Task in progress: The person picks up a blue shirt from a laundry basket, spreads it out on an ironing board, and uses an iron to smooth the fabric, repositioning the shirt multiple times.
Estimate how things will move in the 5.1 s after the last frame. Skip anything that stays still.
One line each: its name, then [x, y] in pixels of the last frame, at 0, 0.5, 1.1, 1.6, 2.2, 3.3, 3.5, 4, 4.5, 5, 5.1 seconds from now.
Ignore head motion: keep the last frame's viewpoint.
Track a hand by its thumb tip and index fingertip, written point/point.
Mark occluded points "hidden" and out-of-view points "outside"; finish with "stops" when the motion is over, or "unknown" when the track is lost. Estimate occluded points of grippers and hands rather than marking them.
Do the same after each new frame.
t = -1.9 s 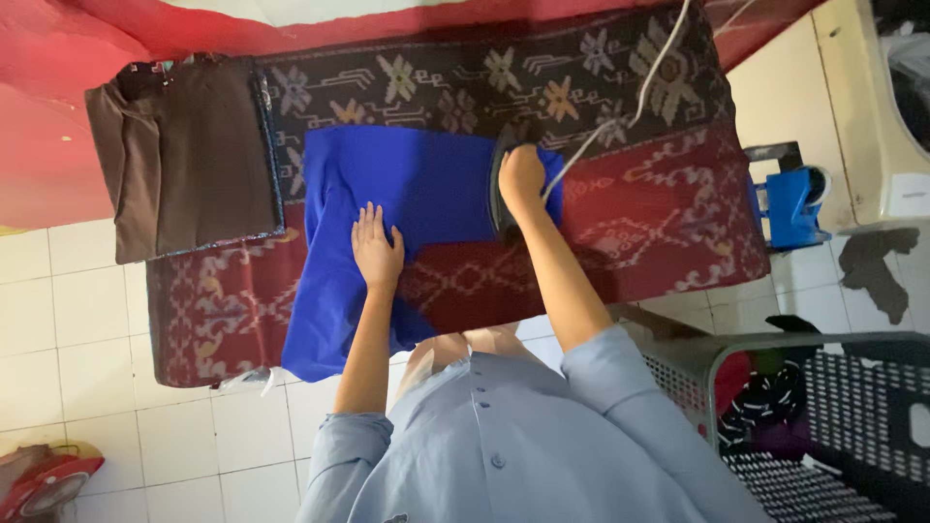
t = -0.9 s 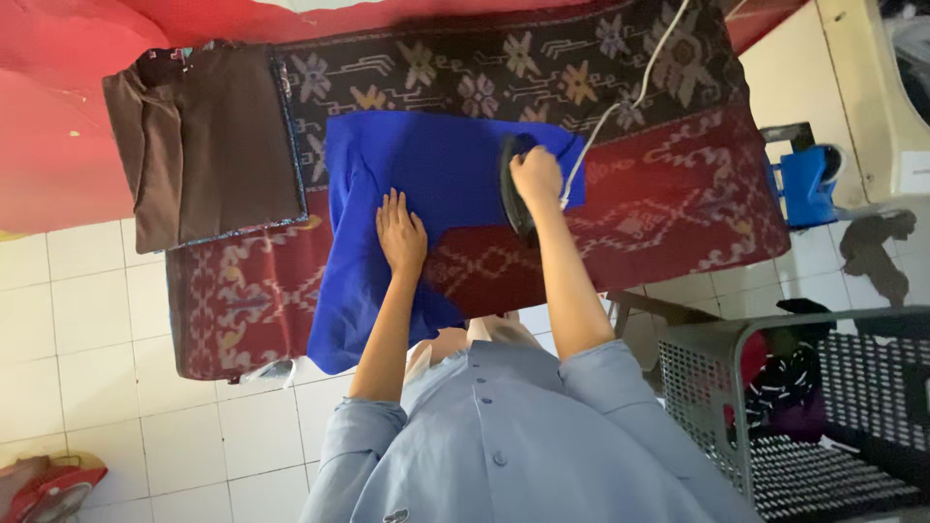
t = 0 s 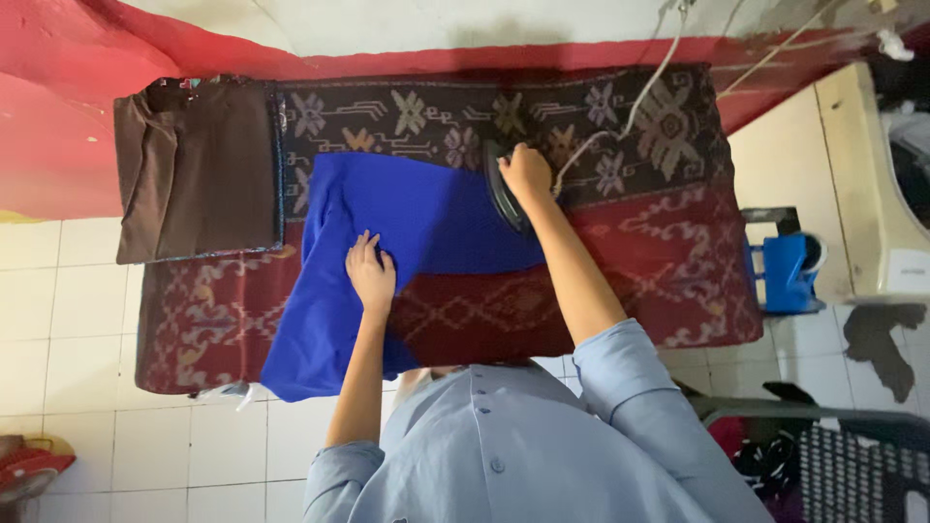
blue shirt: [381, 235] [380, 239] [379, 245] [381, 239] [396, 246] [375, 287] [377, 288] [354, 227] [399, 91] [413, 154] [415, 156]
black corded iron: [509, 186] [572, 113] [563, 115] stops
left hand: [385, 242]/[377, 223] [439, 225]/[438, 211] [448, 242]/[448, 230] [372, 192]/[359, 173] [421, 181]/[445, 132] [353, 247]/[351, 229] [355, 252]/[353, 232] [304, 143]/[300, 121] [372, 87]/[352, 59] [389, 218]/[380, 218] [399, 222]/[396, 215]
right hand: [489, 148]/[515, 147] [563, 116]/[578, 100] [542, 117]/[554, 119] [521, 184]/[534, 178] [531, 207]/[539, 199] [507, 238]/[509, 227] [501, 231]/[503, 221] [487, 198]/[488, 191] [568, 152]/[570, 145] [567, 200]/[566, 190] [578, 195]/[582, 182]

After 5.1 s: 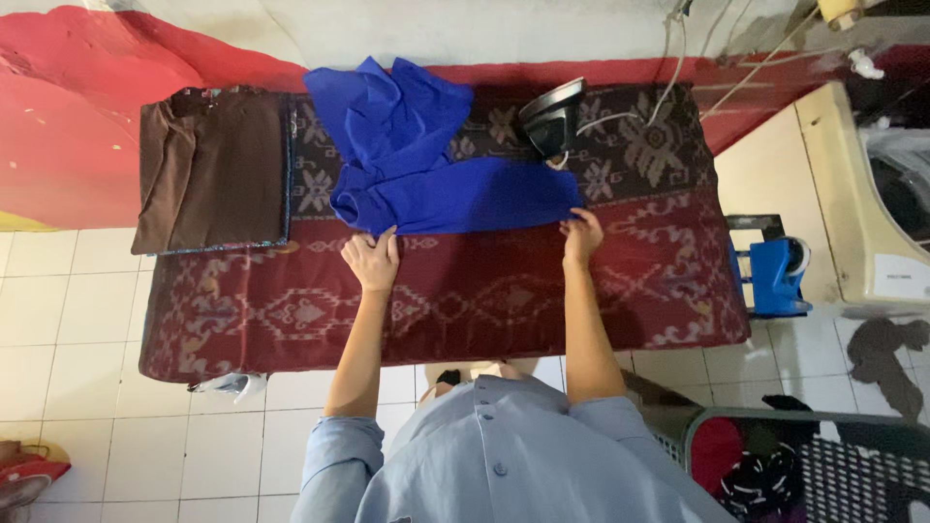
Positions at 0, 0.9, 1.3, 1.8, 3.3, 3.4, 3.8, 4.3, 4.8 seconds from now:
blue shirt: [414, 160] [444, 194] stops
black corded iron: [552, 121] [552, 121] [552, 121] [552, 121] [553, 121] [555, 120] [559, 119] [554, 146] [536, 256]
left hand: [398, 222]/[396, 216] [484, 307]/[477, 301] [473, 223]/[490, 188] [476, 175]/[477, 168] [504, 244]/[489, 206] [503, 243]/[489, 206] [503, 244]/[489, 206] [499, 235]/[484, 202] [476, 225]/[473, 204]
right hand: [569, 199]/[572, 187] [628, 240]/[637, 228] [583, 205]/[581, 176] [596, 177]/[605, 162] [543, 121]/[552, 110] [545, 122]/[553, 112] [547, 129]/[555, 118] [552, 167]/[561, 153] [524, 236]/[542, 223]

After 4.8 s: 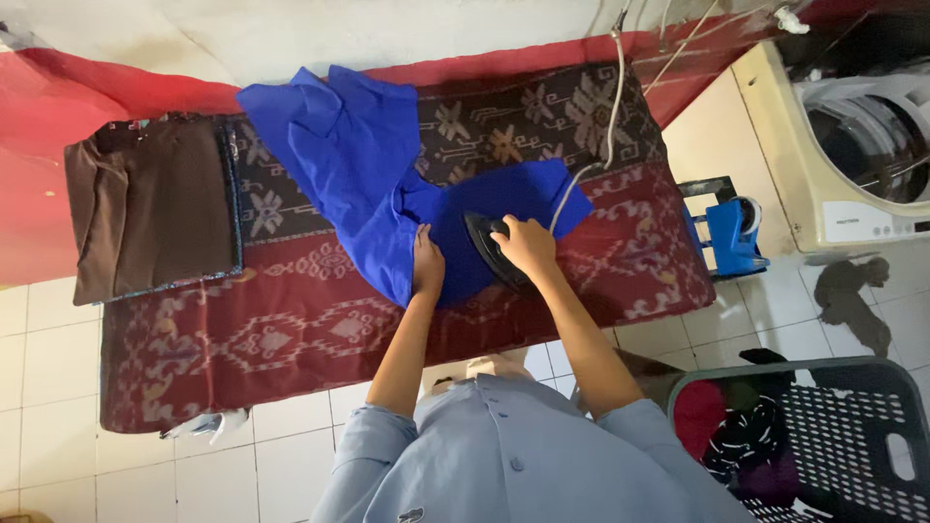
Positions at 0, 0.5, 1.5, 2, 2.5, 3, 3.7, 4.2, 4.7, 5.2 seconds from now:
black corded iron: [501, 250] [477, 241] [461, 286] [464, 285] [454, 285] [439, 286] [449, 274] [470, 258] [475, 268] [482, 235]
left hand: [438, 226]/[431, 206] [435, 272]/[424, 239] [398, 274]/[378, 278] [382, 272]/[376, 291] [378, 293]/[369, 303] stops
right hand: [487, 231]/[503, 216] [462, 207]/[486, 197] [447, 269]/[460, 251] [436, 286]/[458, 268] [426, 289]/[452, 271] [415, 292]/[439, 275] [422, 274]/[448, 260] [441, 260]/[466, 245] [447, 265]/[471, 255] [446, 221]/[473, 215]

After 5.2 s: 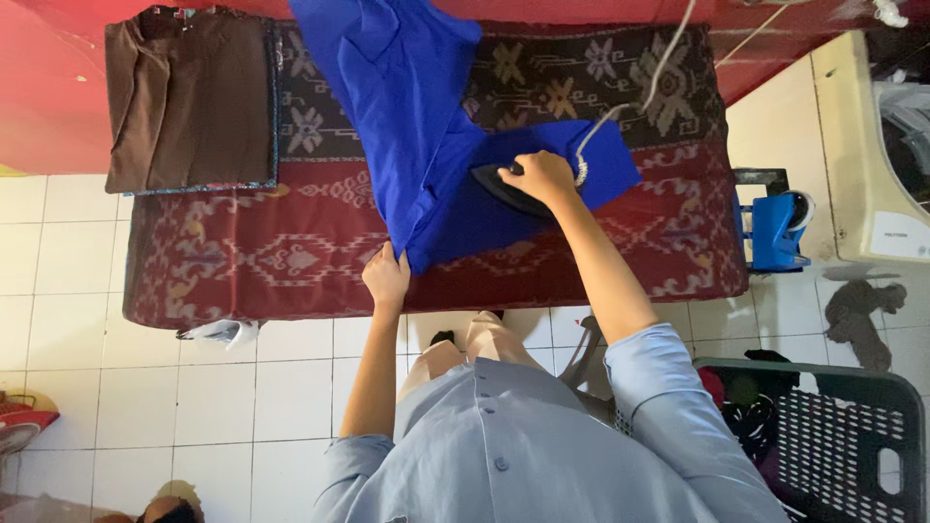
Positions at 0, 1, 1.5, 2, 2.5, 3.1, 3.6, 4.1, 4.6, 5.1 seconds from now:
black corded iron: [520, 189] [509, 208] [511, 204] [507, 181] [507, 177] [493, 228] [491, 258] [560, 207] [548, 177] [560, 174]
left hand: [405, 239]/[394, 242] [410, 226]/[378, 204] [406, 226]/[385, 207] [404, 222]/[386, 206] [406, 220]/[387, 205] [409, 212]/[389, 198] [410, 208]/[389, 194] [384, 182]/[372, 182] [454, 139]/[458, 130] [477, 131]/[479, 114]
right hand: [487, 168]/[514, 167] [485, 180]/[514, 183] [495, 163]/[519, 178] [492, 135]/[518, 151] [494, 133]/[522, 144] [476, 193]/[503, 202] [466, 247]/[492, 238] [542, 168]/[564, 171] [528, 141]/[558, 144] [541, 142]/[568, 146]

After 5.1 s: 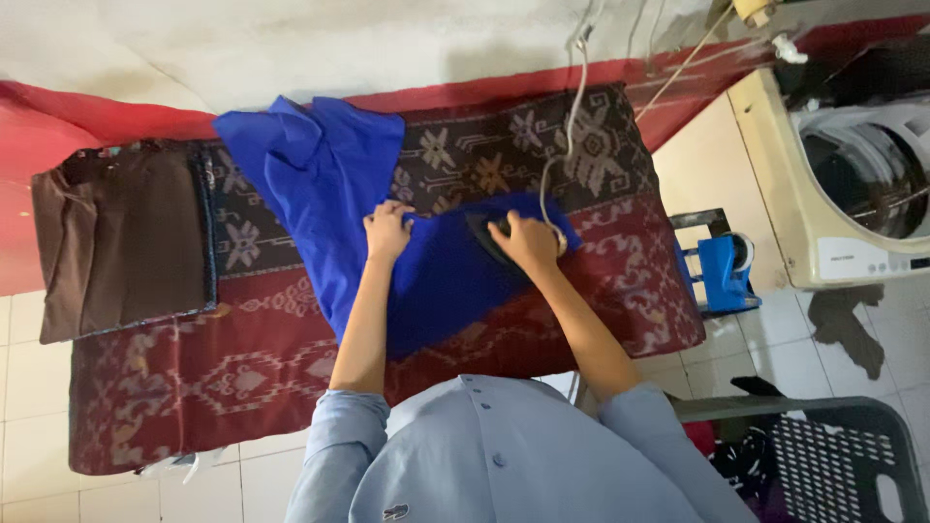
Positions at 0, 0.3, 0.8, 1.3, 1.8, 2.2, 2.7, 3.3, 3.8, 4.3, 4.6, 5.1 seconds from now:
black corded iron: [506, 244] [498, 247] [477, 233] [471, 213] [470, 234] [511, 211] [465, 255] [504, 217] [496, 227] [489, 232] [466, 243] [527, 241]
left hand: [419, 213]/[418, 197] [415, 212]/[410, 202] [405, 204]/[408, 196] [404, 209]/[405, 194] [402, 212]/[404, 200] [401, 211]/[403, 200] [400, 210]/[403, 200] [401, 208]/[404, 198] [398, 208]/[401, 201] [400, 207]/[402, 199] [406, 203]/[404, 184] [402, 260]/[395, 249]
right hand: [481, 217]/[510, 216] [473, 226]/[506, 235] [448, 208]/[477, 211] [441, 175]/[471, 180] [444, 209]/[471, 204] [490, 173]/[520, 179] [441, 234]/[470, 229] [483, 184]/[510, 195] [479, 202]/[506, 209] [466, 205]/[493, 215] [443, 213]/[471, 217] [511, 202]/[536, 215]

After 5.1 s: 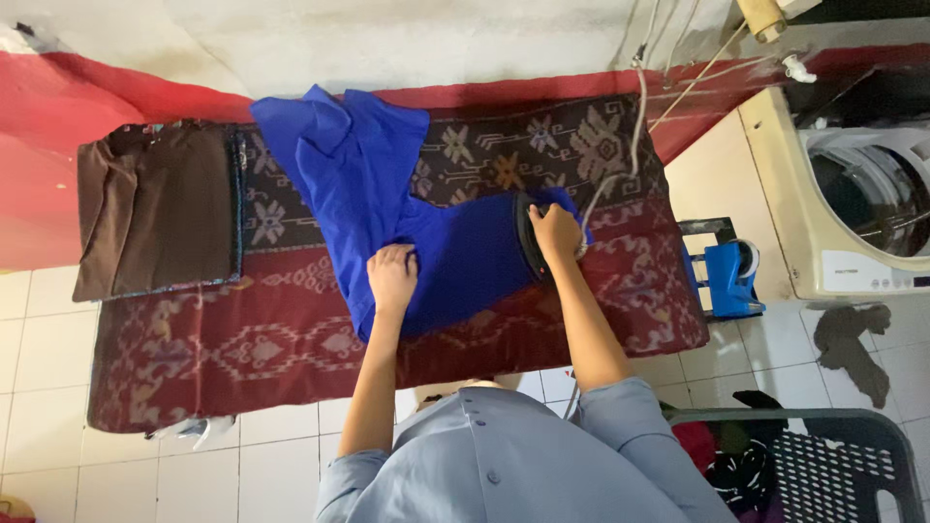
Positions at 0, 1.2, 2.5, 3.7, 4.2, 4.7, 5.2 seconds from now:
black corded iron: [539, 238] [559, 250] [534, 242] [485, 285] [497, 252] [460, 329] [571, 269]
left hand: [418, 249]/[412, 237] [401, 268]/[397, 254] [399, 264]/[396, 251] [403, 272]/[397, 254] stops
right hand: [526, 200]/[548, 214] [547, 211]/[574, 219] [522, 204]/[547, 213] [458, 289]/[480, 276] [462, 226]/[488, 219] [435, 342]/[458, 320] [550, 227]/[580, 237]

